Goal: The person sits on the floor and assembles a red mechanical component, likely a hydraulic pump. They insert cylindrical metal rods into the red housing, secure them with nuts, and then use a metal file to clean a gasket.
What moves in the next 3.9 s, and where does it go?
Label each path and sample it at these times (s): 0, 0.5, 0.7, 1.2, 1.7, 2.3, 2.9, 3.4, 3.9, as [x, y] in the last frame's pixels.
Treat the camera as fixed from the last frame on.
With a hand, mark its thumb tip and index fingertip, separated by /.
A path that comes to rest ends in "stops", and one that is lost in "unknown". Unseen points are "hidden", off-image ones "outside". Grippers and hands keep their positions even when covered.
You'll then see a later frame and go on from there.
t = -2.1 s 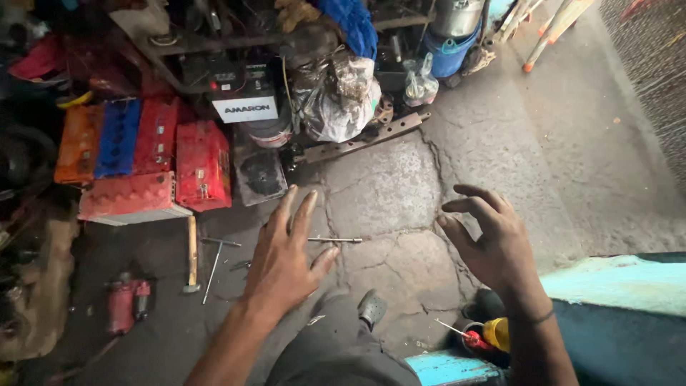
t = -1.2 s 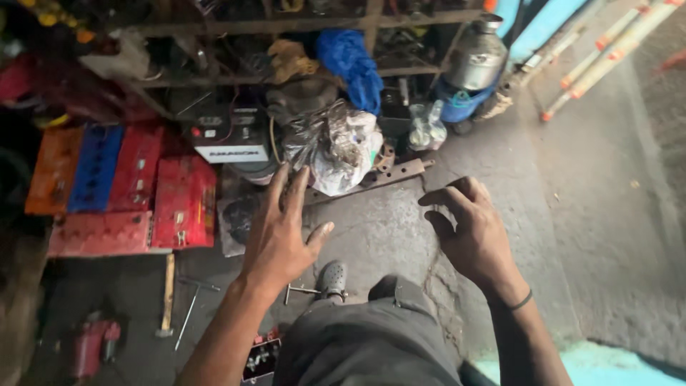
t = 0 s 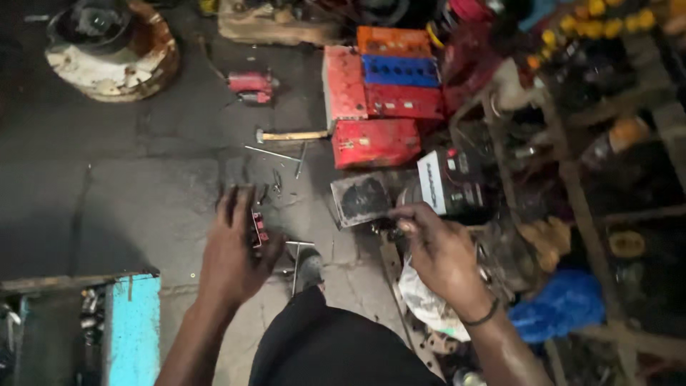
red pump housing with three plungers: [257, 229] [257, 229] [257, 229] [257, 229] [257, 229] [257, 229] [257, 229] [257, 229] [269, 222]
left hand: [283, 237]/[248, 182] [165, 262]/[93, 245] [156, 243]/[82, 244] [157, 193]/[88, 227] [216, 214]/[149, 246] [302, 218]/[255, 250] [295, 237]/[250, 249] [292, 242]/[252, 270] [291, 243]/[244, 280]
right hand: [406, 225]/[398, 213] [271, 196]/[225, 190] [202, 173]/[179, 157] [104, 116]/[92, 123] [178, 174]/[149, 165] [284, 173]/[235, 166] [284, 184]/[253, 199] [270, 192]/[235, 196] [274, 205]/[241, 207]

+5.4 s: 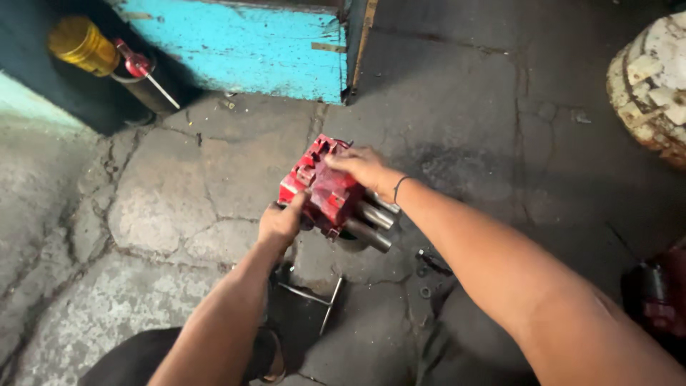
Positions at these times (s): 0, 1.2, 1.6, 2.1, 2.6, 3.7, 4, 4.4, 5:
red pump housing with three plungers: [327, 188] [341, 192] [349, 190] [346, 186] [328, 194] [344, 190] stops
dark metal stud bolt: [433, 263] [433, 263] [433, 263] [426, 253] [396, 264] [380, 234] stops
left hand: [308, 189]/[288, 204] [330, 200]/[286, 179] [346, 219]/[297, 179] [347, 226]/[292, 174] [309, 245]/[306, 200] [330, 239]/[297, 170] [335, 238]/[296, 170] stops
right hand: [329, 161]/[331, 167] [488, 273]/[499, 272] [448, 266]/[454, 259] [423, 260]/[432, 258] [394, 258]/[395, 255] [393, 232]/[386, 231] [390, 232]/[384, 231] [385, 228]/[379, 232] [386, 223]/[381, 230]

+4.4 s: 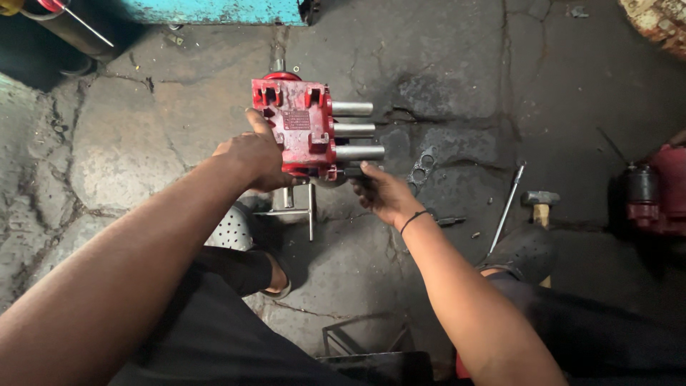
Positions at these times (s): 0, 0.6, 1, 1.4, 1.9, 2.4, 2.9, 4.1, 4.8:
right hand: [364, 165]/[359, 171] [366, 161]/[362, 168] [360, 167]/[362, 171] [364, 167]/[366, 167] [364, 167]/[366, 166] [364, 165]/[366, 166] [367, 168]/[367, 169] [434, 210]/[438, 217] [369, 168]/[364, 174]

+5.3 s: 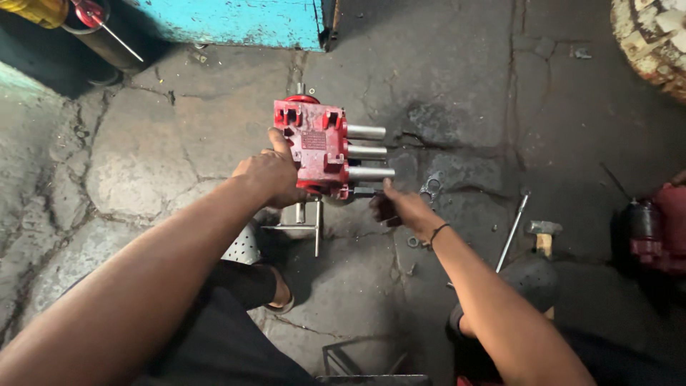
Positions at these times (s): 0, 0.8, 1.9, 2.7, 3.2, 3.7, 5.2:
right hand: [385, 182]/[375, 205] [383, 188]/[380, 202] [379, 186]/[377, 202] [377, 186]/[373, 197] [379, 185]/[376, 201] [364, 192]/[361, 192] [364, 187]/[361, 202]

